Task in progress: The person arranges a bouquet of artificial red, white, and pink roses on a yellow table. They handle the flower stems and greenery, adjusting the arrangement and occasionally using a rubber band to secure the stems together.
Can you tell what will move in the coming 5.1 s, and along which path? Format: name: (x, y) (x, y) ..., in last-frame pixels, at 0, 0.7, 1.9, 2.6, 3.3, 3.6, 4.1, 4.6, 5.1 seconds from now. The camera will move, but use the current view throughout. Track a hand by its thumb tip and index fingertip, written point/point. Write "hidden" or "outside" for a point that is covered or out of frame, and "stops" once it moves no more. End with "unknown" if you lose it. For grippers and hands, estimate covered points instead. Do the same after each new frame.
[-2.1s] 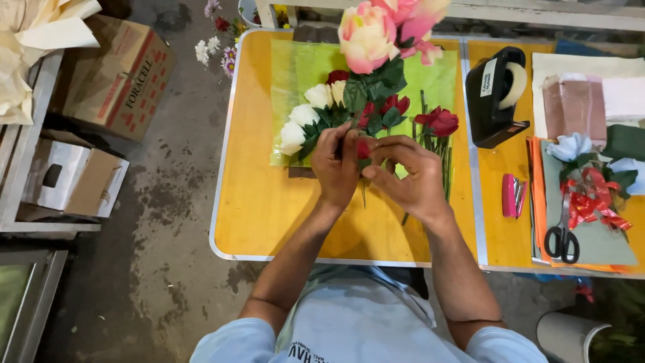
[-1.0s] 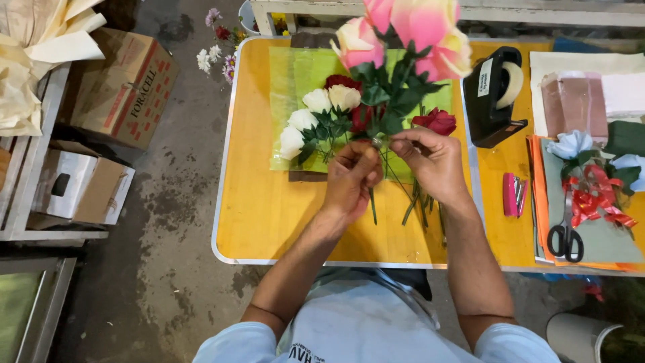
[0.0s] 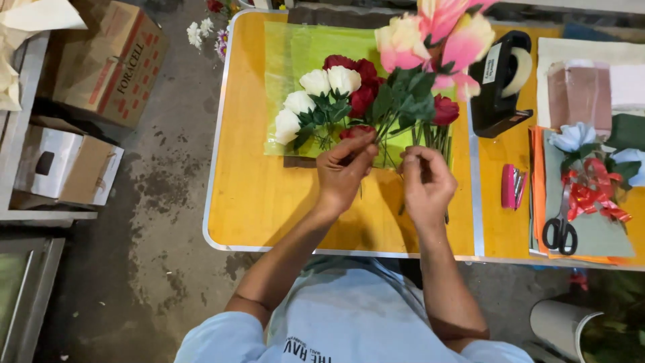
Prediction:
bunch of pink roses: (418, 81) (380, 66) (411, 93) (396, 92) (396, 98) (394, 98) (394, 98) (395, 88) (402, 47)
left hand: (374, 148)/(371, 134) (358, 142)/(358, 134) (366, 160)/(370, 160) (377, 157)/(377, 156) (381, 148)/(378, 146) (369, 147)/(372, 146) (369, 142)/(371, 146) (376, 138)/(374, 129) (404, 117)/(398, 113)
right hand: (410, 155)/(407, 150) (382, 141)/(394, 136) (373, 152)/(375, 156) (385, 148)/(385, 152) (378, 154)/(378, 161) (382, 151)/(380, 156) (379, 147)/(377, 156) (383, 149)/(380, 146) (392, 148)/(392, 135)

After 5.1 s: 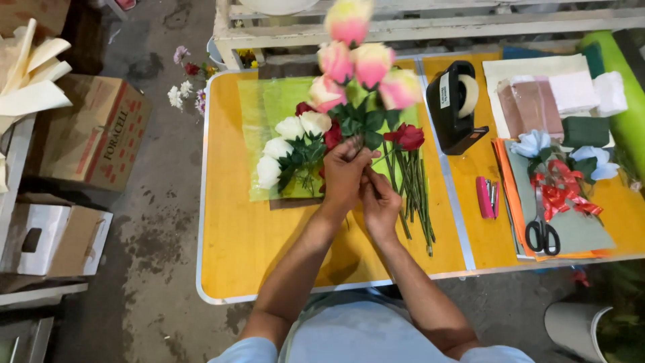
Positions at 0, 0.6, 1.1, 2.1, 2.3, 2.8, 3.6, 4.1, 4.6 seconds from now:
bunch of pink roses: (360, 91) (364, 89) (365, 96) (374, 101) (372, 100) (375, 99) (370, 103) (408, 101) (419, 106)
left hand: (373, 150)/(367, 147) (371, 132)/(371, 120) (375, 139)/(369, 127) (382, 170)/(381, 166) (372, 163)/(376, 161) (363, 167)/(368, 167) (359, 174)/(360, 174) (371, 175)/(374, 168) (370, 184)/(376, 174)
right hand: (367, 179)/(364, 167) (371, 168)/(369, 155) (372, 173)/(375, 160) (380, 176)/(382, 171) (379, 178)/(385, 174) (478, 107)/(477, 126) (469, 143)/(468, 151) (384, 181)/(384, 181) (378, 180)/(382, 182)

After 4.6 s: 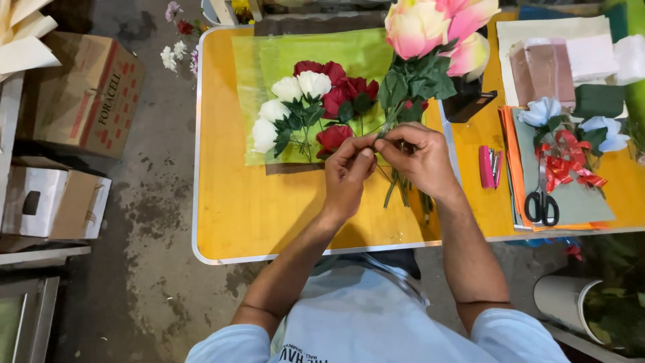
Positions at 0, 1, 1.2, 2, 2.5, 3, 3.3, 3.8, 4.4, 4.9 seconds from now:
bunch of pink roses: (425, 63) (420, 71) (416, 70) (367, 53) (383, 50) (361, 40) (388, 47) (374, 41) (383, 41) (386, 37)
left hand: (369, 148)/(375, 138) (363, 150)/(362, 152) (358, 149)/(357, 151) (348, 146)/(349, 138) (359, 150)/(349, 146) (354, 146)/(355, 147) (358, 148)/(346, 139) (352, 135)/(358, 137) (357, 140)/(350, 140) (346, 133)/(350, 135)
right hand: (377, 144)/(382, 146) (367, 156)/(372, 156) (364, 153)/(368, 154) (364, 136)/(357, 132) (367, 135)/(357, 124) (362, 133)/(356, 127) (362, 135)/(358, 126) (362, 126)/(358, 117) (360, 129)/(359, 119) (357, 129)/(375, 83)

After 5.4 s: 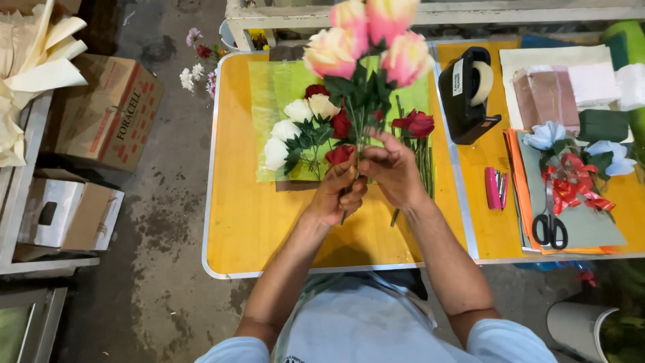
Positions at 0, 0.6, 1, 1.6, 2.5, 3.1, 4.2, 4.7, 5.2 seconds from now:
bunch of pink roses: (365, 76) (377, 79) (373, 79) outside (394, 15) hidden hidden hidden hidden
red rose with leaves: (341, 156) (341, 156) (341, 156) (341, 156) (341, 156) (342, 159) (310, 149) stops
left hand: (354, 165)/(361, 168) (353, 169)/(362, 178) (355, 168)/(361, 172) (309, 203)/(293, 184) (299, 200)/(294, 185) (354, 186)/(350, 184) (326, 176)/(330, 171) (324, 177)/(325, 175) (321, 181)/(320, 179)
right hand: (358, 166)/(368, 128) (356, 161)/(364, 148) (354, 160)/(354, 152) (404, 41)/(397, 52) (390, 78)/(393, 87) (369, 192)/(367, 183) (353, 195)/(356, 186) (376, 188)/(371, 179) (385, 171)/(380, 161)

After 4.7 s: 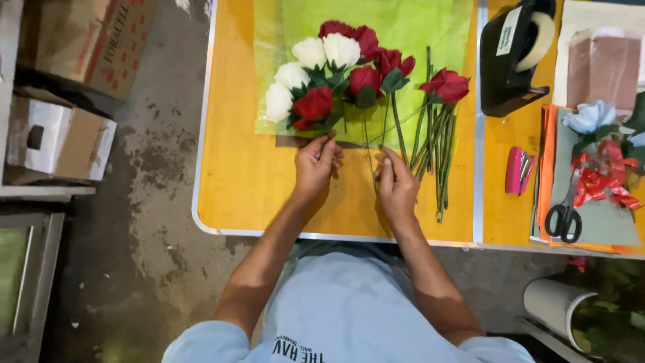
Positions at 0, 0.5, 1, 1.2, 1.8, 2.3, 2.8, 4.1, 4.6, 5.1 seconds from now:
red rose with leaves: (314, 110) (316, 114) (314, 117) (314, 117) (317, 115) (327, 107) (332, 105) (323, 105) (324, 105) (314, 99)
red rose on thin wire stem: (446, 87) (446, 87) (451, 85) (450, 81) (481, 79) (474, 75) stops
single green stem: hidden hidden hidden hidden hidden hidden hidden hidden (437, 146) (438, 131)
pile of green stems: (435, 143) (435, 143) (439, 132) (436, 140) (441, 141) (445, 129) (450, 126) (446, 129) (440, 133) (440, 133)
left hand: (331, 141)/(332, 138) (327, 146)/(326, 143) (326, 150)/(323, 146) (323, 150)/(321, 145) (326, 151)/(325, 147) (334, 148)/(323, 137) (334, 148)/(328, 136) (329, 148)/(322, 136) (332, 149)/(324, 139) (343, 137)/(343, 127)
right hand: (388, 161)/(383, 150) (401, 143)/(398, 131) (416, 156)/(415, 151) (449, 158)/(448, 151) (482, 162)/(487, 147) (455, 161)/(453, 153) (449, 154)/(450, 151) (447, 153)/(448, 148) (437, 165)/(442, 147) (403, 160)/(400, 158)

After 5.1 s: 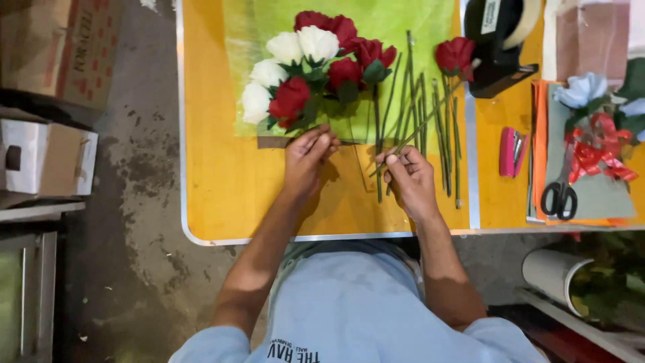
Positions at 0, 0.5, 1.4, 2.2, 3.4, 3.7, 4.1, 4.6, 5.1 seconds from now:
red rose with leaves: (291, 103) (290, 78) (272, 134) (279, 127) (323, 43) (388, 63) (390, 69) (386, 76) (387, 74)
single green stem: (423, 123) (385, 171) (373, 187) (366, 183) (325, 205) (335, 180) stops
left hand: (327, 137)/(326, 126) (329, 115)/(333, 104) (349, 169)/(349, 155) (339, 162)/(345, 161) (331, 144)/(339, 138) (346, 160)/(349, 154) (346, 161)/(353, 161) stops
right hand: (390, 156)/(387, 153) (407, 172)/(378, 157) (372, 193)/(374, 181) (372, 193)/(370, 178) (372, 157)/(362, 149) (358, 125)/(357, 123) (353, 128)/(354, 132) (354, 134)/(355, 137) (354, 123)/(357, 130)

